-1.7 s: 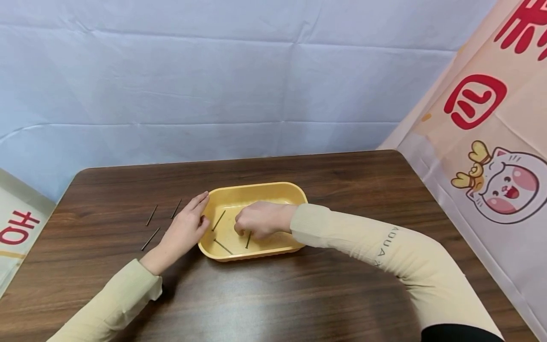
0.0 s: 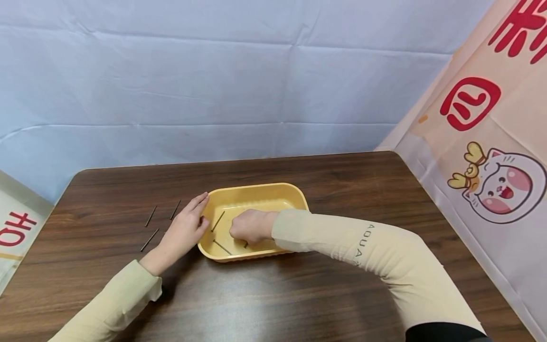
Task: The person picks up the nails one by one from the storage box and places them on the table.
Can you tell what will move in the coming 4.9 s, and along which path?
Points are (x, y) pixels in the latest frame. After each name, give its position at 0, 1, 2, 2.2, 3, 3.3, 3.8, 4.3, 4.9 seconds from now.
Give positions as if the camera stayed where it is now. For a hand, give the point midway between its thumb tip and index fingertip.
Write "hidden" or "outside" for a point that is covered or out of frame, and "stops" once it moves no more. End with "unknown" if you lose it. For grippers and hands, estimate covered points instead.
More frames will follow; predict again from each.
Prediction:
dark metal nail: (246, 244) (241, 234) (236, 224) (237, 221) (249, 214) (255, 211) (267, 205) (280, 199) (296, 191)
right hand: (255, 238) (251, 232) (248, 220) (250, 216) (263, 207) (270, 204) (282, 199) (293, 195) (307, 190)

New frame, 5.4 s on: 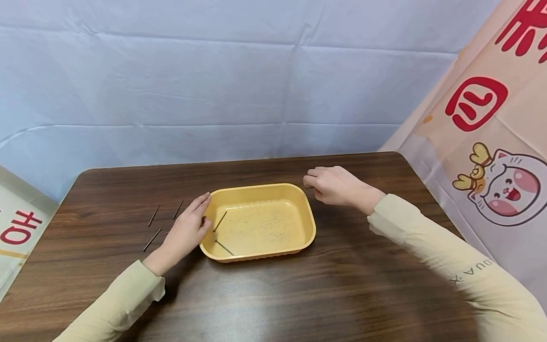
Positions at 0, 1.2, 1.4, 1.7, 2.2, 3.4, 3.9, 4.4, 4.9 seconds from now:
dark metal nail: (311, 188) (324, 195) (324, 196) (323, 197) (323, 198) (327, 200) stops
right hand: (322, 188) (331, 193) (332, 195) (331, 196) (331, 198) (330, 193) (327, 189) (321, 186) (311, 186)

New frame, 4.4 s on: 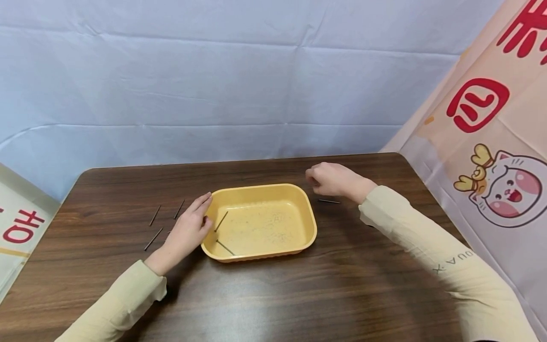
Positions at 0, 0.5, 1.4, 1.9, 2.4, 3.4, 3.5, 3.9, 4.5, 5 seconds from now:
right hand: (322, 186) (312, 187) (292, 186) (283, 187) (272, 190) (249, 195) (247, 196) (242, 203) (233, 211) (231, 216)

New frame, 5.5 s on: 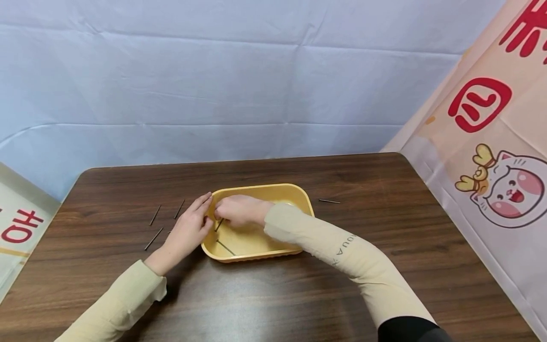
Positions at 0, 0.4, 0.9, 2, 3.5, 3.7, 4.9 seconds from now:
dark metal nail: (220, 224) (220, 226) (224, 227) (233, 218) (267, 196) (273, 194) (305, 192)
right hand: (232, 220) (232, 221) (236, 223) (243, 217) (280, 195) (285, 194) (316, 193)

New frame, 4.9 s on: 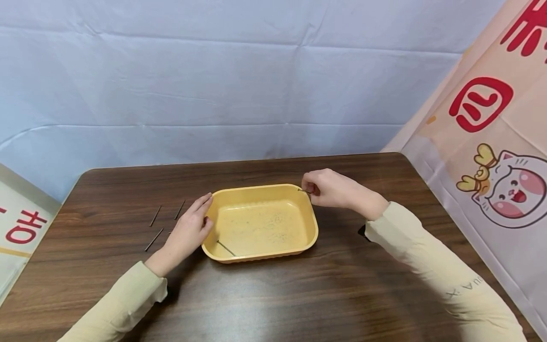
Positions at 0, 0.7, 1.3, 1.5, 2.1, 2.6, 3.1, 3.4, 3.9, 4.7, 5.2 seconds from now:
dark metal nail: (306, 192) (321, 197) (328, 207) (330, 210) (332, 217) stops
right hand: (317, 194) (328, 199) (337, 207) (339, 210) (341, 217) (340, 215) (336, 209) (332, 206) (326, 206) (312, 201) (302, 202)

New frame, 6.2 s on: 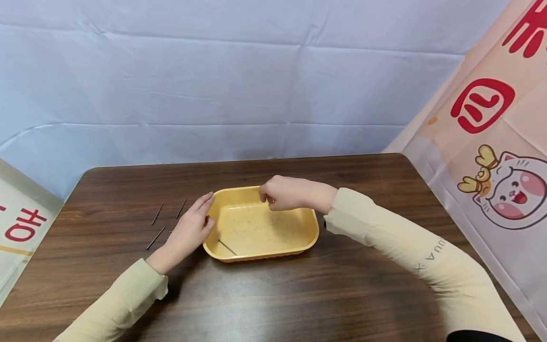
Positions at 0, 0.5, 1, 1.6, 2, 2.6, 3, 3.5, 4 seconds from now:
right hand: (275, 203) (261, 208) (253, 214) (243, 222) (238, 227) (232, 231) (235, 239) (233, 245) (235, 239)

